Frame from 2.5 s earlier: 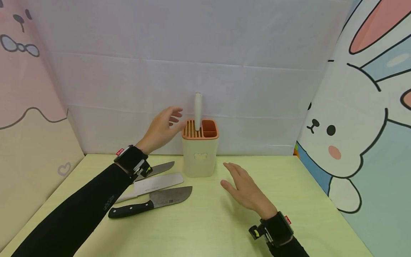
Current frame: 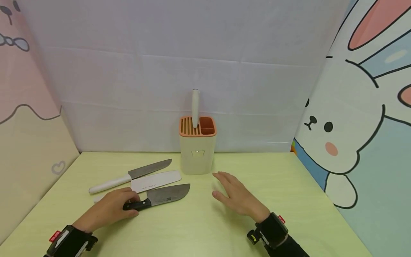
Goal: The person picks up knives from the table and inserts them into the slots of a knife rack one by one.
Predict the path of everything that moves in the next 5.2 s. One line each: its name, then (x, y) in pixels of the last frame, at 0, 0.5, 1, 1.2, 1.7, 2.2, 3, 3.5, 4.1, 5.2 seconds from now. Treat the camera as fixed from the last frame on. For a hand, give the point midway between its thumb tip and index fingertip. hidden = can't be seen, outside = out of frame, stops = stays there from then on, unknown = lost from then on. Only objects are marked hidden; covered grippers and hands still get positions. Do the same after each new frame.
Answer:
black-handled steel knife: (152, 199) (153, 199) (165, 198) (172, 197) (189, 197) (204, 196) (210, 198) (210, 198) (210, 198) (202, 204)
left hand: (138, 209) (141, 209) (153, 207) (160, 206) (178, 205) (193, 204) (201, 206) (200, 208) (199, 206) (177, 179)

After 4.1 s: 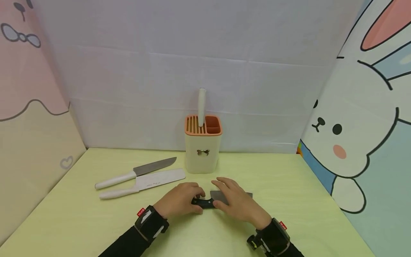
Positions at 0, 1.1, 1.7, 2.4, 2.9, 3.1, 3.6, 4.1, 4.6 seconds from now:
black-handled steel knife: (214, 198) (206, 203) (202, 203) (202, 203) (204, 196) (204, 192) (208, 177) (207, 166) (203, 164)
left hand: (203, 205) (182, 177) (179, 175) (177, 173) (175, 169) (174, 168) (174, 169) (174, 169) (175, 164)

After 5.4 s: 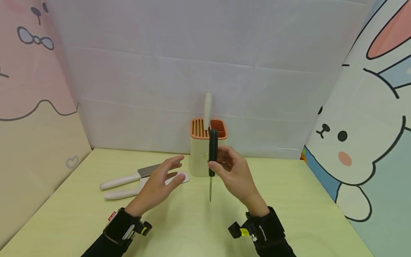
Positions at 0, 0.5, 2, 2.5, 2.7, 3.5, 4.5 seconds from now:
black-handled steel knife: (212, 165) (212, 165) (210, 166) (208, 165) (207, 164) (206, 152) (202, 117)
left hand: (183, 167) (186, 158) (214, 141) (214, 141) (213, 139) (213, 124) (209, 84)
right hand: (210, 157) (209, 156) (209, 157) (207, 157) (207, 157) (212, 155) (229, 169)

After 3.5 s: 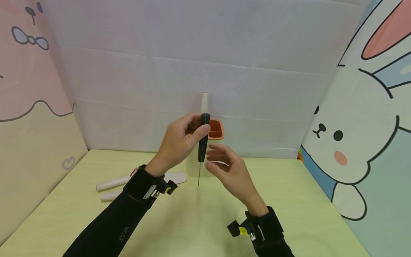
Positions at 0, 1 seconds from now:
black-handled steel knife: (202, 152) (198, 118)
left hand: (208, 125) (204, 84)
right hand: (208, 155) (226, 169)

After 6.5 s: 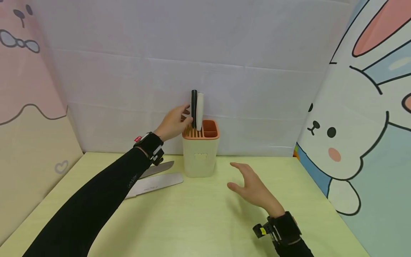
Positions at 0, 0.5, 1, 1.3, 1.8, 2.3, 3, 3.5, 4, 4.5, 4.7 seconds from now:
all-white cleaver knife: (143, 187) (143, 187) (143, 187) (143, 187) (143, 187) (143, 187) (142, 186) (143, 189) (149, 193) (160, 195) (165, 195)
left hand: (191, 112) (182, 125) (165, 147) (157, 161) (146, 181) (132, 192) (127, 198) (128, 200) (134, 203) (145, 204) (150, 203)
right hand: (228, 174) (224, 177) (222, 182) (223, 183) unknown

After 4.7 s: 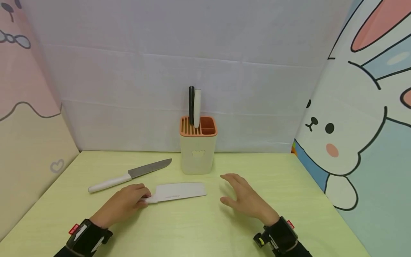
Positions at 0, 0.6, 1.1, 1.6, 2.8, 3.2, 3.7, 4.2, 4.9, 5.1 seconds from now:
all-white cleaver knife: (162, 193) (176, 193) (190, 193) (201, 194) (206, 195) (209, 191) (209, 191) (214, 189) (216, 189) (222, 186)
left hand: (148, 202) (163, 201) (176, 200) (189, 201) (191, 198) (184, 186) (178, 180) (176, 175) (172, 168) (172, 166)
right hand: (220, 187) (218, 187) (218, 188) (217, 189) (216, 189) (202, 194) (188, 200) (187, 200) (189, 199) (192, 191)

